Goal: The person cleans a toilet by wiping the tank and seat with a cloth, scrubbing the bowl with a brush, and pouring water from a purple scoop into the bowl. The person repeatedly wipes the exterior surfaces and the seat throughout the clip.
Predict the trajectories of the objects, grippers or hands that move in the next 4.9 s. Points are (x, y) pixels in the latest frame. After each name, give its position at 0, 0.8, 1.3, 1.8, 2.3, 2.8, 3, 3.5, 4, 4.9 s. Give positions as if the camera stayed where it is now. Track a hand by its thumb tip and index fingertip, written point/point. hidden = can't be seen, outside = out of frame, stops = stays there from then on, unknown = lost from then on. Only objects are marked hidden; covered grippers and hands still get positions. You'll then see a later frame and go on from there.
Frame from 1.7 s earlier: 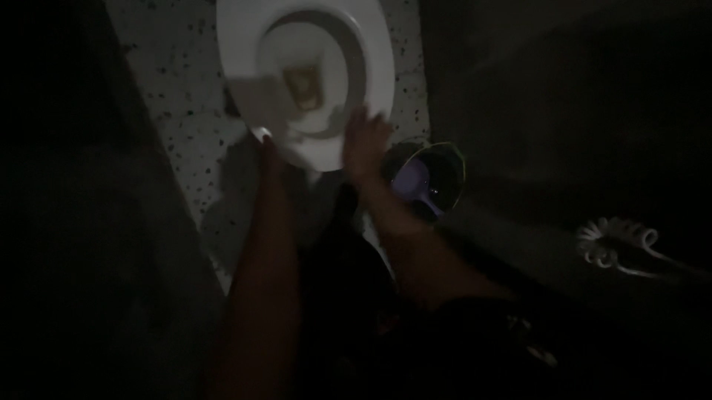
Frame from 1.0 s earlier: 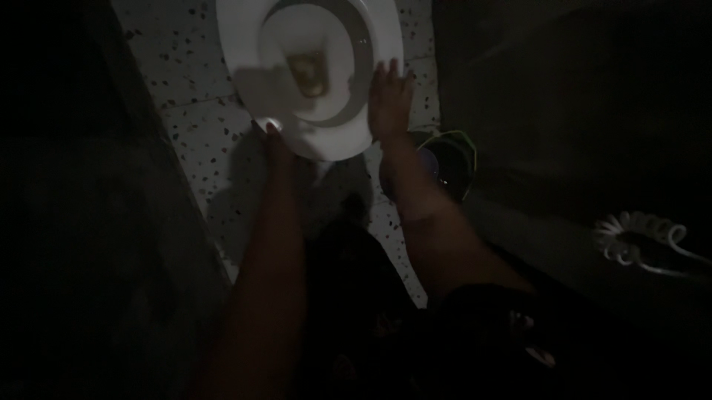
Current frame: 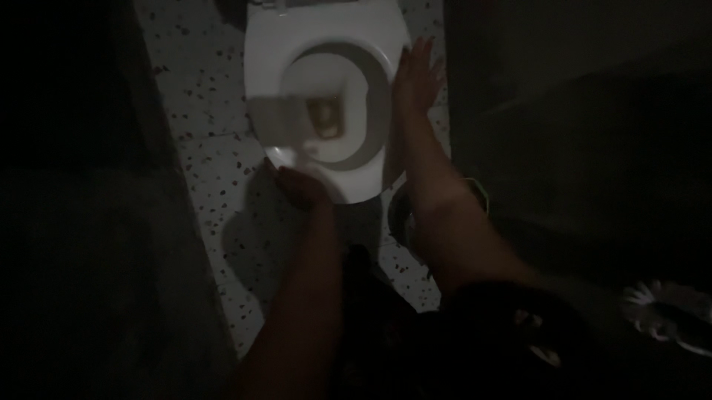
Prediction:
grey-brown cleaning cloth: (409, 69) (294, 125) (417, 173) (311, 173) (340, 197) outside outside hidden hidden hidden
left hand: (296, 169)/(285, 159) (293, 163)/(283, 153) (282, 290)/(270, 281) (296, 264)/(284, 252) (296, 192)/(294, 172) (339, 12)/(331, 1) outside unknown
right hand: (404, 62)/(421, 45) (275, 164)/(260, 148) (400, 194)/(395, 180) (292, 167)/(281, 169) (333, 190)/(317, 172) outside outside unknown

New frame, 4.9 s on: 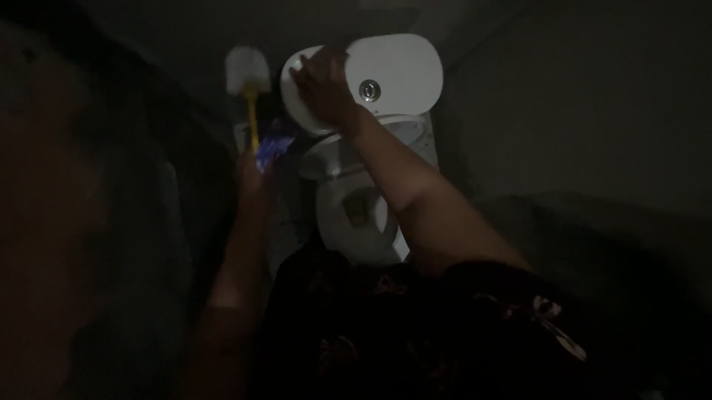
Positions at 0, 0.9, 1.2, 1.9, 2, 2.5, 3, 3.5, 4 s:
grey-brown cleaning cloth: (320, 67) (364, 89) (441, 96) (442, 139) (443, 137) (412, 136) (419, 222) (380, 281) (368, 253)
yellow-handled toilet brush: (251, 106) (256, 231) (255, 229) (302, 95) (304, 88) (333, 102) (330, 166) stops
crumpled purple packet: (273, 151) (278, 263) (278, 266) (317, 132) (321, 122) (347, 134) (353, 155) hidden hidden
white toilet lid: (358, 149) (358, 149) (358, 149) (358, 149) (358, 149) (358, 149) (382, 231) (370, 261) (380, 272)
left hand: (272, 157)/(272, 155) (267, 272)/(264, 266) (272, 280)/(266, 272) (313, 141)/(298, 135) (319, 136)/(304, 128) (345, 145)/(315, 118) (355, 235)/(365, 233) (337, 294)/(351, 283) (345, 315)/(358, 303)
right hand: (308, 91)/(301, 73) (367, 100)/(359, 95) (442, 97)/(436, 100) (464, 128)/(446, 124) (464, 126)/(452, 122) (422, 141)/(417, 141) (423, 223)/(421, 228) (376, 293)/(367, 288) (359, 264)/(356, 250)

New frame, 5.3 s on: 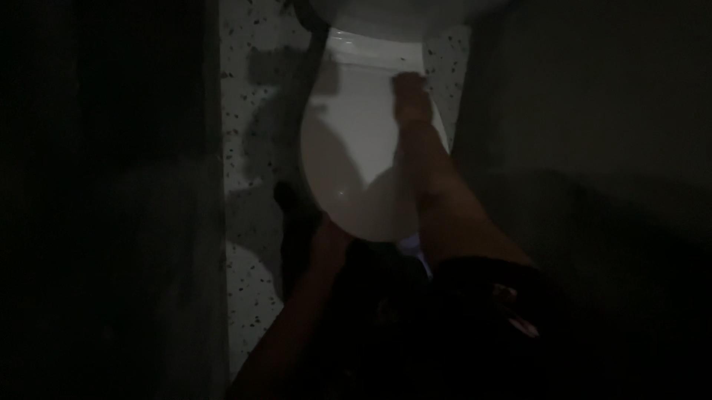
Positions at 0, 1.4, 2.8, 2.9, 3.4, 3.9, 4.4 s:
grey-brown cleaning cloth: (409, 82) (356, 44) (396, 52) (376, 46) (419, 53) (416, 55) (353, 74)
white toilet lid: (374, 153) (375, 157) (384, 163) (383, 163) (382, 162) (381, 164) (377, 157)
left hand: (330, 211)/(343, 202) (345, 227)/(354, 221) (344, 236)/(356, 231) (345, 237)/(356, 233) (337, 231)/(353, 227) (342, 231)/(349, 224) (327, 211)/(342, 207)
right hand: (390, 86)/(383, 75) (352, 36)/(348, 42) (386, 56)/(376, 52) (366, 55)/(355, 50) (400, 57)/(396, 54) (394, 56)/(394, 47) (363, 91)/(366, 77)

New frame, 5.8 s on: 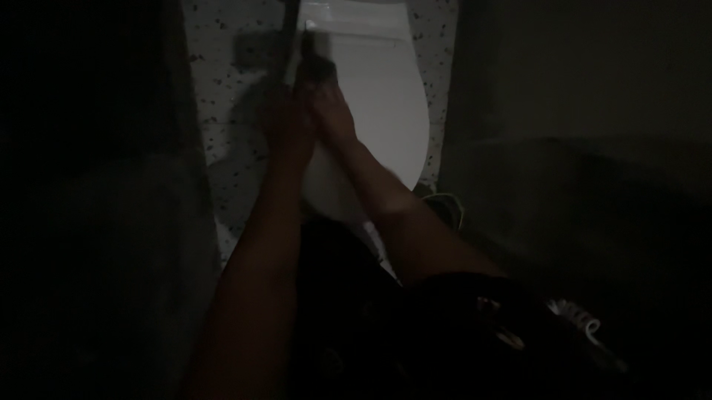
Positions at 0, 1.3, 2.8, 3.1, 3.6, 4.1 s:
grey-brown cleaning cloth: (316, 69) (380, 152) (350, 184) (332, 130) (373, 55) (355, 32)
left hand: (312, 114)/(297, 88) (304, 159)/(299, 122) (304, 158)/(293, 126) (306, 152)/(287, 126) (309, 163)/(285, 121) (304, 127)/(261, 112)
right hand: (314, 106)/(311, 88) (363, 183)/(369, 172) (358, 201)/(359, 180) (307, 144)/(335, 128) (367, 51)/(379, 30) (347, 29)/(340, 17)

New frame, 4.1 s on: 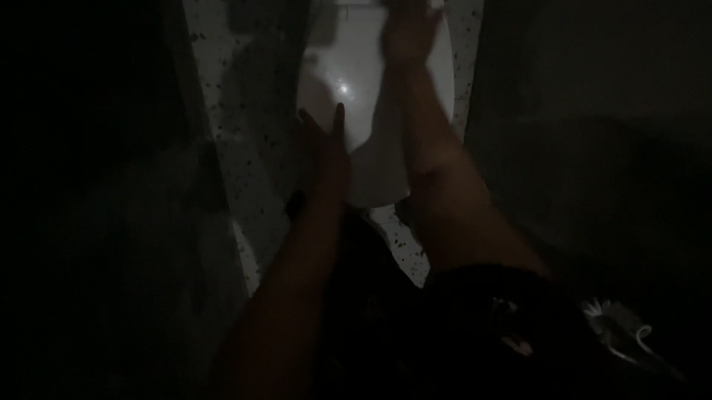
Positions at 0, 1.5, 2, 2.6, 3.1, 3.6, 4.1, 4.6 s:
grey-brown cleaning cloth: (405, 16) outside (417, 4) (415, 160) (448, 96) (443, 130) (374, 193) (423, 81)
left hand: (350, 123)/(304, 107) (363, 165)/(346, 92) (360, 164)/(345, 90) (367, 160)/(347, 85) (368, 167)/(348, 89) (366, 169)/(345, 94) (363, 168)/(345, 94) (356, 160)/(320, 111)
right hand: (396, 12)/outside (344, 8)/(341, 3) (431, 13)/(425, 16) (411, 160)/(412, 153) (443, 110)/(444, 104) (435, 139)/(445, 130) (373, 198)/(375, 202) (418, 91)/(422, 90)

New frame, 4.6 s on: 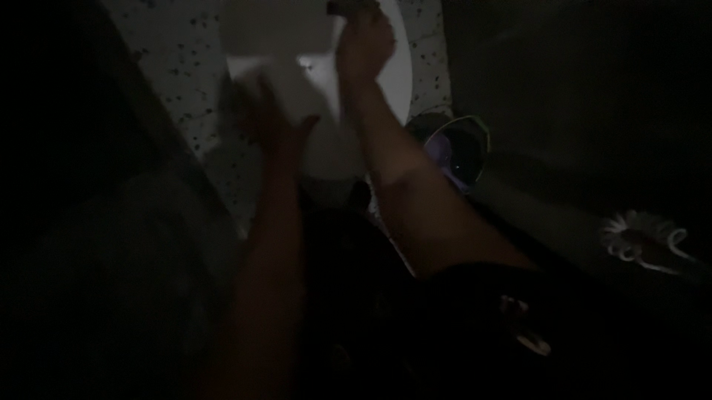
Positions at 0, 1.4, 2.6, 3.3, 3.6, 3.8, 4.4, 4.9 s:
grey-brown cleaning cloth: (349, 9) (328, 126) (461, 96) outside outside outside hidden hidden
left hand: (314, 120)/(256, 79) (296, 140)/(286, 134) (268, 55)/(260, 49) outside (133, 24)/(140, 23) (101, 40)/(109, 39) unknown
right hand: (348, 23)/(353, 21) (338, 167)/(328, 152) (488, 80)/(459, 80) outside outside outside unknown

